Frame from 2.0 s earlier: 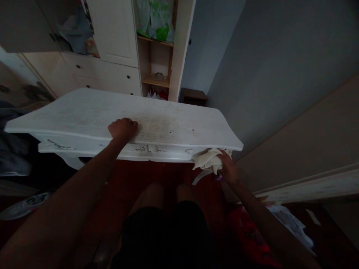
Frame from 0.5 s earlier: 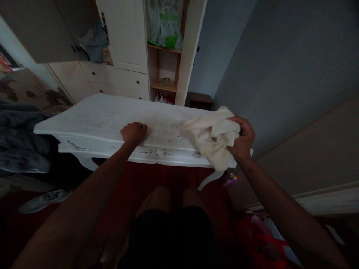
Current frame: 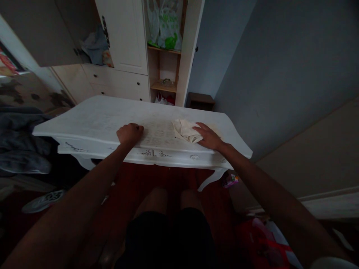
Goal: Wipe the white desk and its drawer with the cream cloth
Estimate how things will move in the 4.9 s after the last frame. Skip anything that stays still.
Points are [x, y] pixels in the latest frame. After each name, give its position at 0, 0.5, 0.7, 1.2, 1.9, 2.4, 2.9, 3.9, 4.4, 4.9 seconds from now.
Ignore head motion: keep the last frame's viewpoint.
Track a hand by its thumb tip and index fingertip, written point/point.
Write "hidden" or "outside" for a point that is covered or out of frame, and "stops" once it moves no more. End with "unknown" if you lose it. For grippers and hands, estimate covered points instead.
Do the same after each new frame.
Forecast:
cream cloth: [188, 131] [199, 133] [199, 133] [199, 133] [199, 133] [203, 134] [202, 134] [184, 154] [172, 168] [187, 168]
white desk drawer: [194, 157] [194, 157] [194, 157] [194, 157] [194, 157] [193, 158] [198, 173] [197, 190] stops
left hand: [141, 128]/[138, 130] [140, 127]/[137, 130] [135, 125]/[134, 129] [134, 124]/[134, 130] [164, 128]/[159, 124] [203, 135]/[195, 124] [202, 134]/[194, 125] [177, 166]/[185, 161] [173, 178]/[184, 162] unknown
right hand: [196, 142]/[193, 129] [240, 133]/[238, 134] [243, 135]/[240, 136] [240, 146]/[239, 150] [201, 155]/[200, 159] [195, 155]/[192, 161] [201, 187]/[197, 196] [197, 221]/[197, 238] [197, 220]/[196, 237] [197, 221]/[195, 233]

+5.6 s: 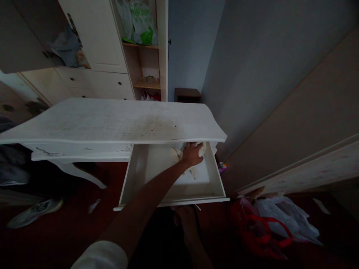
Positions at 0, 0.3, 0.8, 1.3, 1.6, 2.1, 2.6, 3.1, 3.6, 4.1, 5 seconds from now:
cream cloth: [190, 158] [193, 173] [182, 185] [162, 170] [152, 163] [159, 161] [191, 158] [198, 159] [197, 174] [202, 186] [152, 179]
left hand: [202, 158]/[202, 144] [199, 178]/[206, 172] [180, 195]/[193, 192] unknown

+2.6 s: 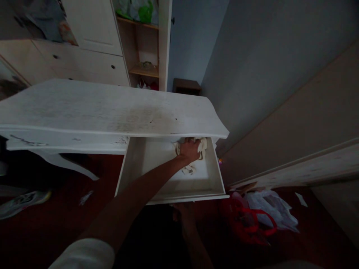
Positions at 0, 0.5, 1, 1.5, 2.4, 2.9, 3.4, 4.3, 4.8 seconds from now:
cream cloth: [191, 153] [198, 154] [197, 170] [202, 183] [149, 175] [149, 154] [149, 170] [155, 165] [151, 157]
white desk drawer: [170, 172] [167, 172] [168, 172] [168, 172] [176, 174] [176, 175] [175, 174] stops
left hand: [199, 152]/[197, 142] [206, 148]/[208, 138] [209, 176]/[220, 164] [205, 195]/[224, 198] [137, 175]/[150, 175] [142, 150]/[151, 145] [142, 167]/[152, 157] [164, 166]/[156, 154] [168, 147]/[160, 139]

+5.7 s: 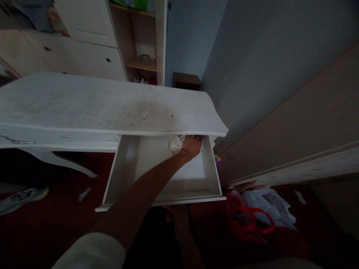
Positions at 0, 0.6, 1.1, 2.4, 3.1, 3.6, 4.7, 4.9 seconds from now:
cream cloth: [182, 145] [184, 166] [182, 170] [145, 155] [155, 151] [174, 156] [142, 197] [157, 194]
left hand: [199, 143]/[200, 140] [209, 178]/[203, 169] [207, 187]/[202, 171] [150, 140]/[149, 137] [174, 140]/[175, 134] [187, 144]/[183, 136] [143, 208]/[157, 202] [169, 213]/[182, 198]
right hand: [173, 196]/[170, 196] [168, 204]/[168, 211] [168, 204]/[169, 213] [168, 204]/[169, 212] [172, 200]/[169, 209] [174, 197]/[171, 198] [169, 203]/[169, 209] [173, 203]/[171, 210]

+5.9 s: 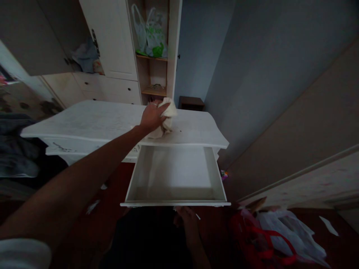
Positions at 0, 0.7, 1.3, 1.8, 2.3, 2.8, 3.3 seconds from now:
cream cloth: [164, 117] [155, 127] [155, 126] [154, 126] [154, 126] [154, 127] [146, 134]
white desk drawer: [176, 179] [175, 175] [175, 160] [175, 154] [176, 153] stops
left hand: [167, 117]/[168, 104] [155, 128]/[150, 114] [154, 127]/[148, 114] [153, 126]/[147, 114] [153, 126]/[147, 115] [150, 129]/[148, 117] [141, 137]/[137, 126]
right hand: [178, 206]/[174, 214] [184, 194]/[179, 205] [179, 167]/[175, 175] [179, 152]/[175, 159] [179, 148]/[176, 155] [193, 133]/[192, 140] [206, 130]/[208, 132]

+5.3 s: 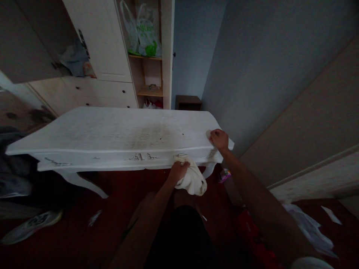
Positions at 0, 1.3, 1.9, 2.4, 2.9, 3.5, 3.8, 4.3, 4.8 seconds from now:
cream cloth: [191, 178] [202, 162] [208, 163] [201, 172] [173, 88] [168, 123] [164, 134] [163, 129] [172, 124]
left hand: [188, 164]/[188, 169] [204, 159]/[201, 159] [213, 168]/[215, 157] [199, 167]/[203, 158] [161, 59]/[160, 50] [170, 109]/[168, 102] [163, 127]/[157, 121] [167, 150]/[163, 120] [181, 137]/[174, 118]

